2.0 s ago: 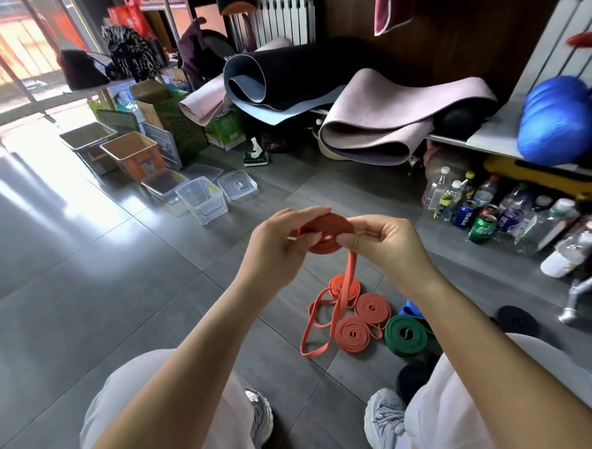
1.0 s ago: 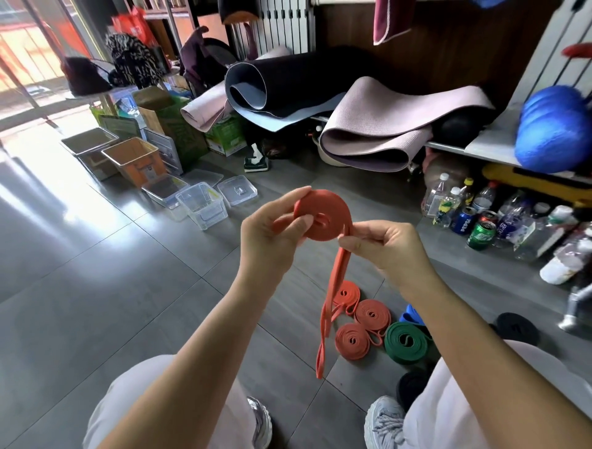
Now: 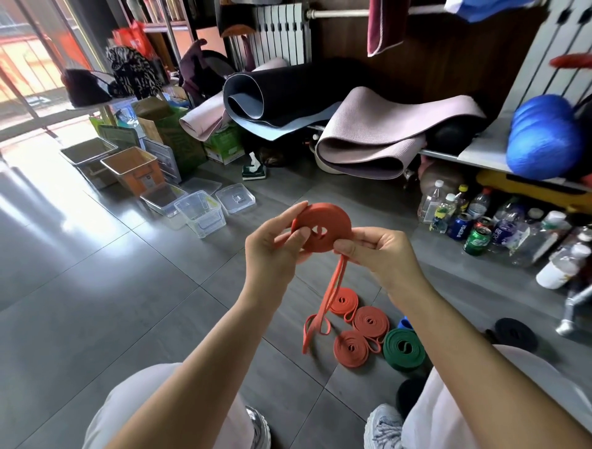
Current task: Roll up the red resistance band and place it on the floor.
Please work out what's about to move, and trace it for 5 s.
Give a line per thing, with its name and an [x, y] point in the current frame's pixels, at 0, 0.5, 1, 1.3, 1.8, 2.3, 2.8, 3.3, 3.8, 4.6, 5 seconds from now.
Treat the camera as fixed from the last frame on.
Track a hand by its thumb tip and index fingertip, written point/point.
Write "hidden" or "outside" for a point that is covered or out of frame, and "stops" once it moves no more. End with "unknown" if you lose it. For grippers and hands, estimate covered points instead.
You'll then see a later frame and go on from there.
red resistance band: [321, 228] [329, 262] [330, 220] [325, 245] [319, 231] [329, 252] [331, 256] [326, 228] [334, 253] [320, 261] [329, 265]
left hand: [307, 232]/[306, 205] [312, 252]/[334, 231] [312, 228]/[308, 205] [315, 243]/[325, 201] [309, 228]/[310, 198] [314, 235]/[321, 227] [320, 253]/[334, 225] [319, 231]/[309, 205] [316, 247]/[328, 219] [315, 243]/[323, 226] [318, 256]/[322, 242]
right hand: [334, 247]/[336, 231] [331, 262]/[329, 249] [342, 243]/[343, 227] [337, 257]/[333, 239] [338, 248]/[336, 232] [340, 254]/[340, 239] [337, 253]/[337, 239] [341, 240]/[345, 226] [337, 248]/[338, 233] [332, 262]/[331, 248] [338, 261]/[337, 250]

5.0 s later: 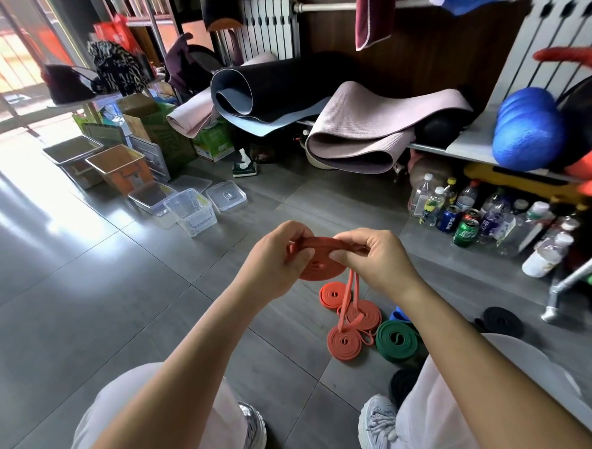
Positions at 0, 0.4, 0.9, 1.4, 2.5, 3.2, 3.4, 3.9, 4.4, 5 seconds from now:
red resistance band: [319, 258] [322, 260] [312, 227] [324, 260] [321, 262] [320, 258] [321, 269] [321, 245] [324, 252] [324, 273]
left hand: [308, 250]/[311, 236] [314, 258]/[319, 235] [294, 228]/[291, 202] [314, 252]/[329, 222] [301, 248]/[324, 229] [308, 260]/[316, 218] [304, 266]/[330, 234] [305, 245]/[313, 203] [310, 244]/[303, 227] [319, 268]/[324, 248]
right hand: [328, 255]/[326, 243] [327, 256]/[325, 243] [337, 241]/[338, 225] [327, 256]/[325, 243] [330, 257]/[330, 241] [333, 257]/[330, 241] [331, 262]/[326, 247] [343, 240]/[344, 221] [345, 247]/[347, 231] [334, 268]/[327, 256]

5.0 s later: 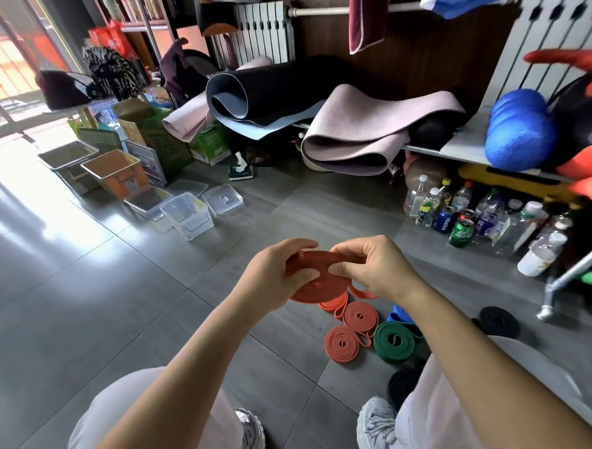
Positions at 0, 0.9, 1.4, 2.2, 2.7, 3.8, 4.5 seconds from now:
red resistance band: [318, 276] [298, 250] [296, 259] [274, 267] [288, 282] [337, 323] [321, 324]
left hand: [312, 270]/[318, 251] [284, 238]/[286, 225] [284, 245]/[286, 236] [267, 238]/[269, 230] [275, 293]/[279, 278] [326, 347]/[329, 337] [311, 346]/[308, 345]
right hand: [327, 270]/[321, 258] [333, 241]/[334, 229] [330, 247]/[328, 238] [306, 238]/[308, 240] [310, 276]/[310, 277] [358, 338]/[359, 343] [335, 341]/[338, 339]

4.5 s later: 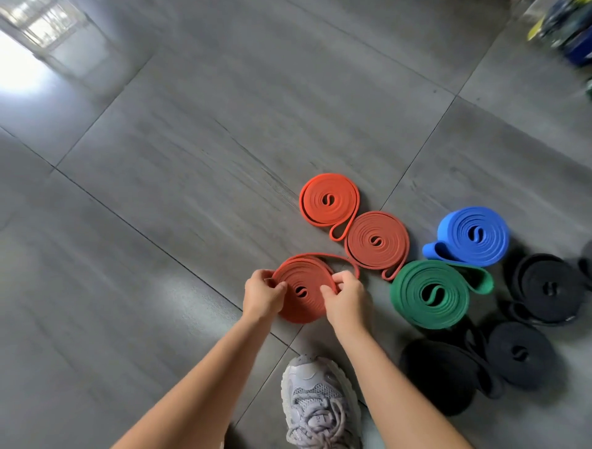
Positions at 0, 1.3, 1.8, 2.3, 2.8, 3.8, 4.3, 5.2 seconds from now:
dull red coiled resistance band: [376, 241] [376, 238] [349, 247] [296, 290] [298, 293] [298, 293] [298, 293] hidden
bright orange-red coiled resistance band: [328, 200] [328, 200] [328, 200] [328, 200] [327, 200] [325, 202] [320, 240] [299, 293]
left hand: [284, 286]/[279, 279] [352, 251]/[343, 227] [325, 266]/[329, 237] [270, 302]/[263, 281] [314, 208]/[311, 204] [305, 202]/[302, 199] [299, 239]/[289, 224] [282, 311]/[273, 301]
right hand: [326, 284]/[331, 279] [392, 228]/[401, 218] [371, 236]/[370, 221] [314, 281]/[321, 254] [336, 185]/[335, 169] [343, 197]/[352, 196] [340, 220]/[332, 202] [306, 271]/[309, 242]

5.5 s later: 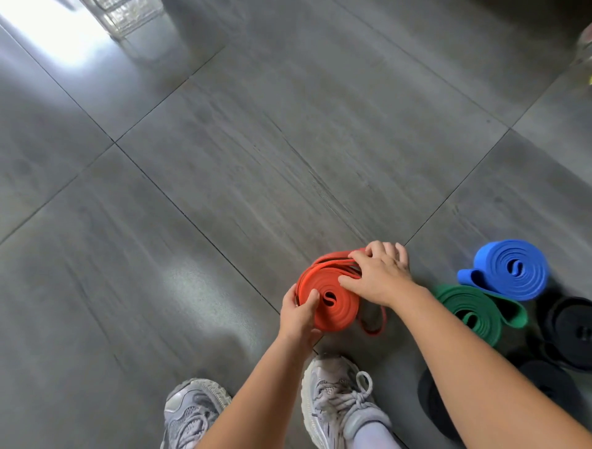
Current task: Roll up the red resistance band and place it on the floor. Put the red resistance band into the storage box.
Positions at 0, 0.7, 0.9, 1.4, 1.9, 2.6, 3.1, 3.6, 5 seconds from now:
bright orange-red coiled resistance band: [329, 297] [328, 296] [328, 295] [309, 254] hidden hidden hidden hidden outside
left hand: [318, 289]/[314, 282] [313, 287]/[307, 281] [313, 288]/[312, 283] [293, 235]/[292, 226] unknown
right hand: [338, 275]/[349, 259] [333, 285]/[351, 263] [328, 289]/[349, 266] [310, 254]/[329, 241] unknown

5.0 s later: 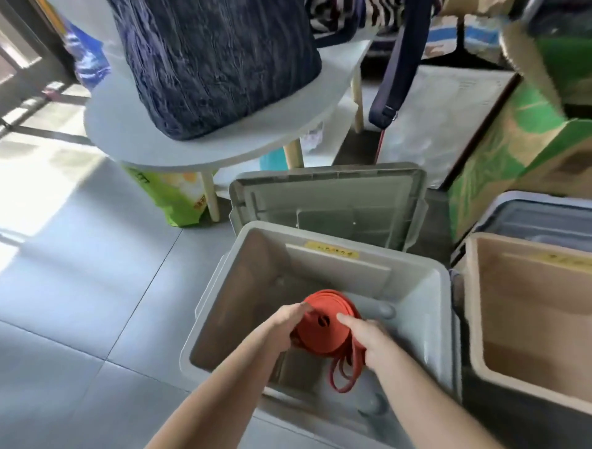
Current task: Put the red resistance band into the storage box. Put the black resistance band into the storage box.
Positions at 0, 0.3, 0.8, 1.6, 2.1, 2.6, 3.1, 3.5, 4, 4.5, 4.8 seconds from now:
left hand: [314, 311]/[317, 316] [305, 330]/[304, 322] [325, 310]/[332, 309] unknown
right hand: [329, 316]/[344, 325] [325, 329]/[354, 325] [436, 322]/[473, 286] unknown

